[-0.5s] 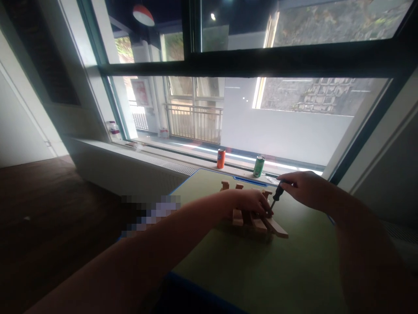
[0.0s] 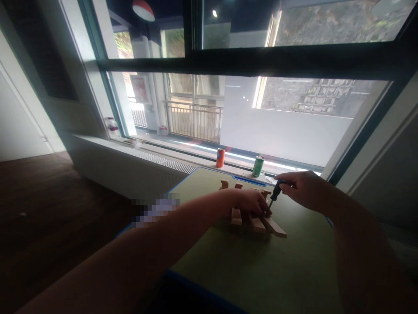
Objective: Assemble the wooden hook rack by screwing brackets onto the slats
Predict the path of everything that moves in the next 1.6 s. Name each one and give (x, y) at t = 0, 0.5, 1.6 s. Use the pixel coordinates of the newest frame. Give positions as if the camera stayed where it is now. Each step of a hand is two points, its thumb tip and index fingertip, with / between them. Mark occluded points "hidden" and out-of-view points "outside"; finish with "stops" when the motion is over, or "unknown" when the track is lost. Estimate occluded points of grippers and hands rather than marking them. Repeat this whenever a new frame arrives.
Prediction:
left hand: (262, 217)/(271, 216) (270, 214)/(272, 205) (276, 200)/(271, 198)
right hand: (281, 186)/(277, 183) (269, 181)/(273, 186) (270, 180)/(270, 184)

